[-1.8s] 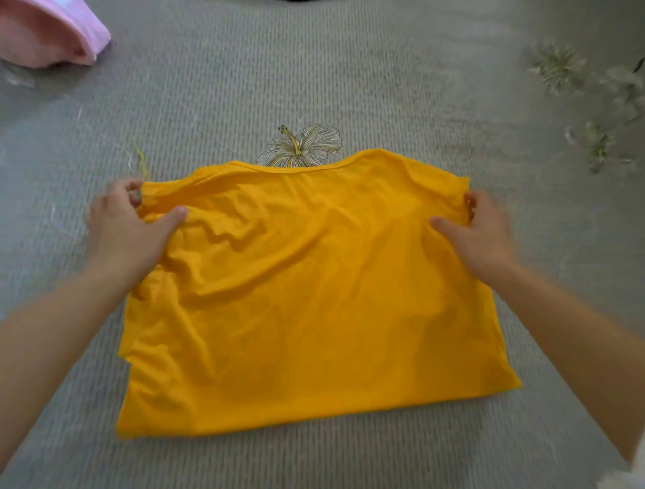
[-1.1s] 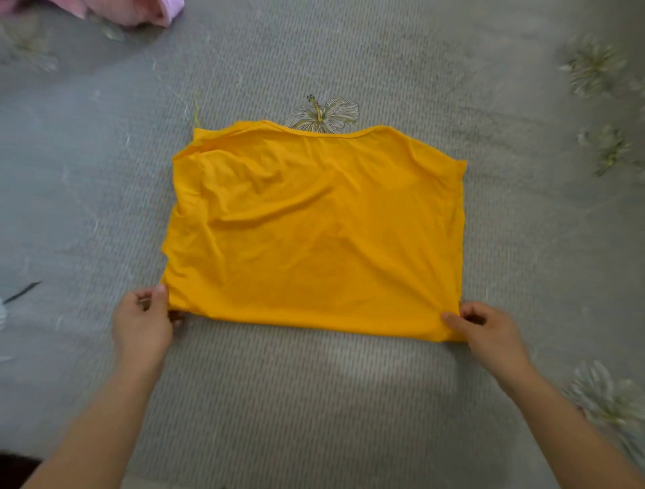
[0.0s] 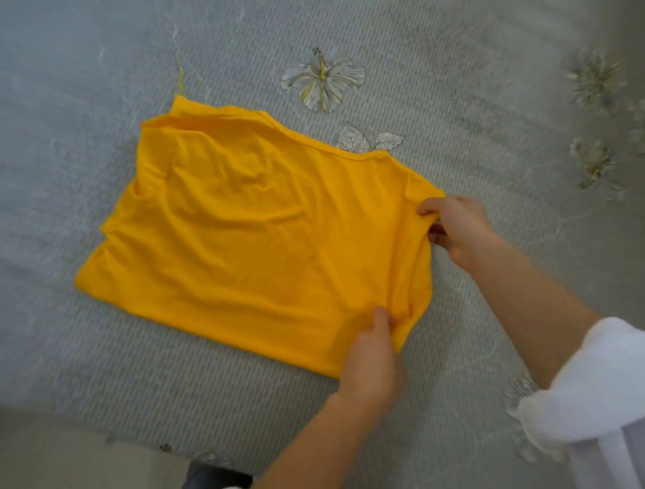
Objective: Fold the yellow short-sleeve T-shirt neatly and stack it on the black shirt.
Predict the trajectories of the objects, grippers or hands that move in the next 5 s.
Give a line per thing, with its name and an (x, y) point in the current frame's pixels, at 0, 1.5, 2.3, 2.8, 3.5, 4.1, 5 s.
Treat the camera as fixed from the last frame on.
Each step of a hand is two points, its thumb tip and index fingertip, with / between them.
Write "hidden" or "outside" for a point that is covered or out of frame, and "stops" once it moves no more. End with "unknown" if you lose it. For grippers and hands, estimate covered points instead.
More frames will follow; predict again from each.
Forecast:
yellow T-shirt: (270, 237) (231, 257) (238, 304) outside hidden outside outside
left hand: (384, 355)/(388, 323) (151, 218)/(134, 192) (172, 291)/(174, 283) outside unknown
right hand: (415, 210)/(432, 205) (262, 180)/(252, 120) (343, 289)/(338, 243) outside unknown

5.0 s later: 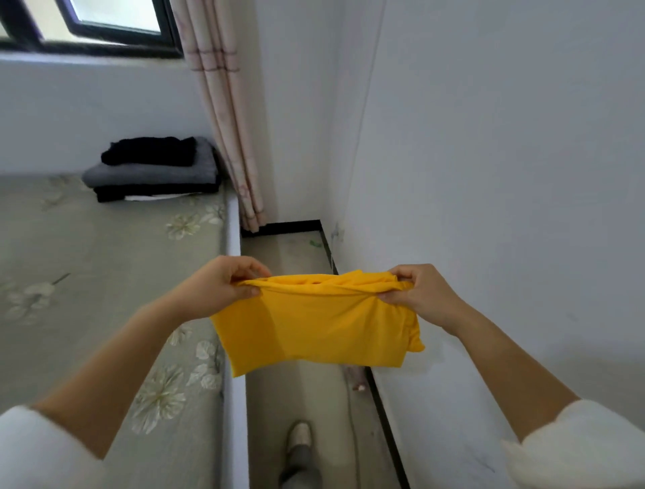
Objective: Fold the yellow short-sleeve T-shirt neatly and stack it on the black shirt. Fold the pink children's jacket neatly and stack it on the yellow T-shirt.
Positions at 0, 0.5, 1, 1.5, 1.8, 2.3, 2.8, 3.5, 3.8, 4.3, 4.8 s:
yellow T-shirt: (317, 321) (259, 182) (227, 140) (169, 112) (147, 112) (162, 143) (159, 149) (165, 142) (165, 142) hidden hidden
left hand: (260, 289)/(272, 279) (213, 166)/(226, 161) (180, 129)/(195, 124) (119, 105)/(131, 100) (99, 98)/(112, 100) (127, 119)/(133, 116) (144, 138)/(134, 138) (127, 145)/(111, 151) (121, 179)/(99, 190) (38, 329)/outside outside
right hand: (377, 296)/(376, 285) (294, 166)/(295, 159) (252, 127)/(251, 124) (191, 105)/(190, 102) (168, 104)/(167, 102) (181, 124)/(181, 126) (173, 143)/(181, 138) (156, 145)/(144, 137) (147, 174)/(121, 167) (76, 308)/(20, 305) outside

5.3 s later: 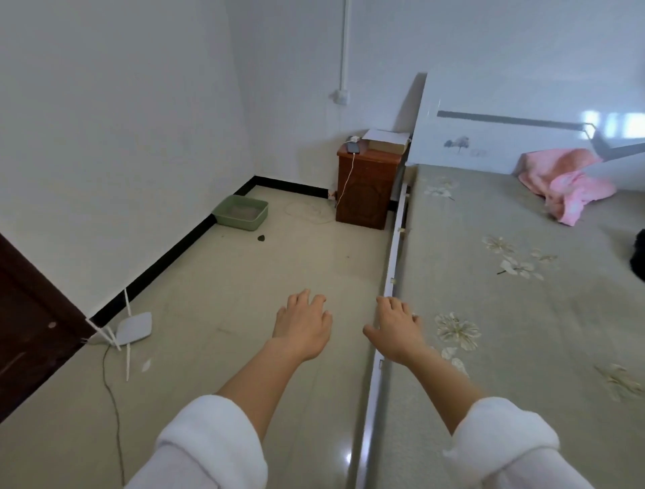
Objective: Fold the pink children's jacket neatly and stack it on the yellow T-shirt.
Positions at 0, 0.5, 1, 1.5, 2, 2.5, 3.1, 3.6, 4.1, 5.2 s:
pink children's jacket: (563, 181) (563, 181) (563, 181) (563, 181) (563, 181) (563, 181) (542, 194) (498, 205) (481, 210) (526, 185)
left hand: (327, 308)/(322, 294) (324, 214)/(326, 210) (413, 179)/(414, 179) (470, 167)/(472, 168) (500, 180)/(502, 182) (496, 205)/(501, 204) (495, 206)/(500, 206) (482, 205)/(480, 212) (466, 200)/(463, 204) (520, 136)/(521, 145)
right hand: (366, 322)/(380, 295) (355, 245)/(369, 238) (425, 201)/(441, 198) (483, 181)/(497, 183) (514, 194)/(526, 199) (522, 213)/(543, 212) (525, 204)/(520, 209) (452, 208)/(453, 210) (462, 207)/(463, 207) (541, 189)/(544, 196)

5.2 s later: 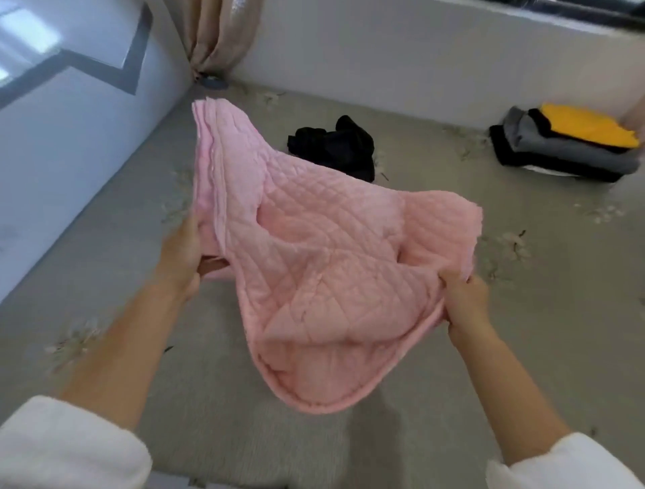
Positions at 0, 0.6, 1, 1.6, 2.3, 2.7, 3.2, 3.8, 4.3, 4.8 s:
pink children's jacket: (328, 257) (325, 323) (332, 338) (320, 332) (317, 307) (312, 319) (315, 309) stops
left hand: (202, 210)/(215, 216) (269, 326)/(272, 300) (305, 386)/(307, 367) (299, 311)/(287, 287) (267, 283)/(251, 279) (314, 329)/(309, 309) (315, 309)/(306, 288) (257, 393)/(252, 388) (277, 402)/(281, 412) (268, 386)/(268, 363)
right hand: (440, 271)/(439, 269) (382, 340)/(386, 309) (339, 397)/(335, 400) (327, 307)/(323, 312) (400, 296)/(404, 304) (343, 334)/(354, 311) (343, 314)/(344, 301) (366, 434)/(361, 391) (296, 440)/(293, 432) (325, 418)/(327, 414)

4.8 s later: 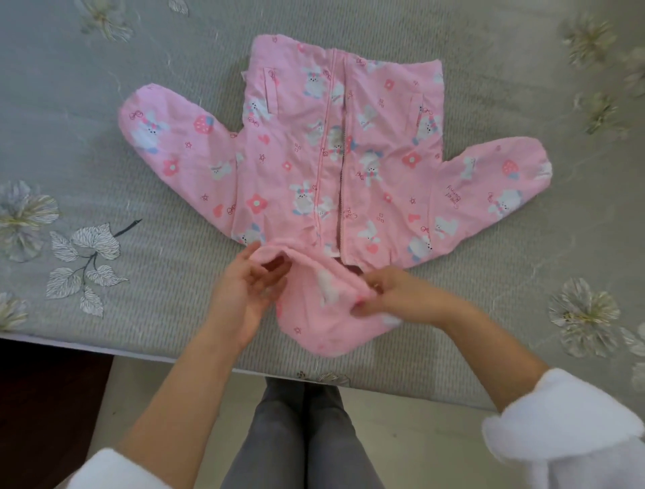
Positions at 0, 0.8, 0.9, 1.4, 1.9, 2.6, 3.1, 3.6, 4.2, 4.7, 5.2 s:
pink children's jacket: (338, 176) (331, 168) (329, 170) (318, 167) (315, 170) (328, 176) (339, 177) (333, 170) (335, 160) (340, 262) (337, 265)
left hand: (268, 275)/(267, 243) (318, 199)/(306, 160) (315, 212)/(307, 167) (358, 182)/(346, 148) (361, 184)/(343, 146) (230, 170)/(183, 149) (255, 137)/(252, 117) (268, 176)/(275, 144) (253, 206)/(279, 188) (241, 246)/(255, 240) (314, 234)/(315, 204)
right hand: (351, 316)/(355, 310) (363, 173)/(360, 144) (361, 197)/(361, 170) (484, 195)/(502, 198) (394, 119)/(415, 101) (318, 174)/(333, 142) (321, 174)/(335, 142) (359, 231)/(363, 187) (370, 215)/(361, 200) (385, 225)/(388, 211) (377, 218)/(383, 200)

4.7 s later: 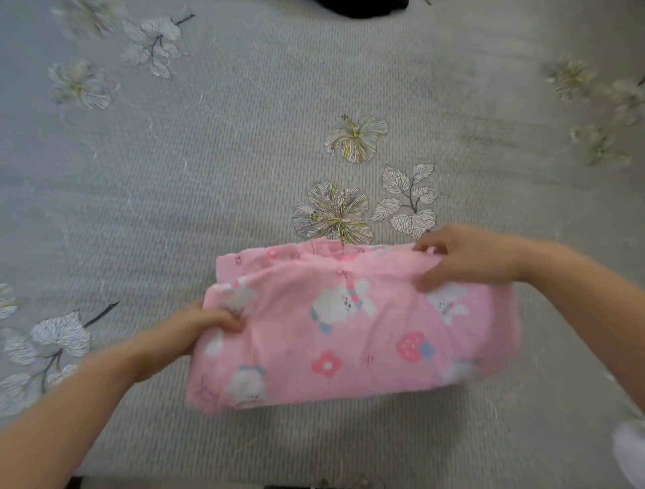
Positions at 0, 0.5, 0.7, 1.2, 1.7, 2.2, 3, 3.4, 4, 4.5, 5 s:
pink children's jacket: (353, 325) (350, 319) (347, 315) (343, 309) (346, 325) (486, 402) hidden hidden outside outside outside
left hand: (244, 349)/(256, 322) (327, 306)/(323, 268) (322, 285)/(318, 248) (323, 273)/(318, 237) (249, 313)/(216, 319) (352, 346)/(307, 341) unknown
right hand: (413, 293)/(413, 273) (396, 278)/(397, 253) (404, 262)/(402, 240) (408, 266)/(456, 249) (447, 305)/(453, 322) outside unknown

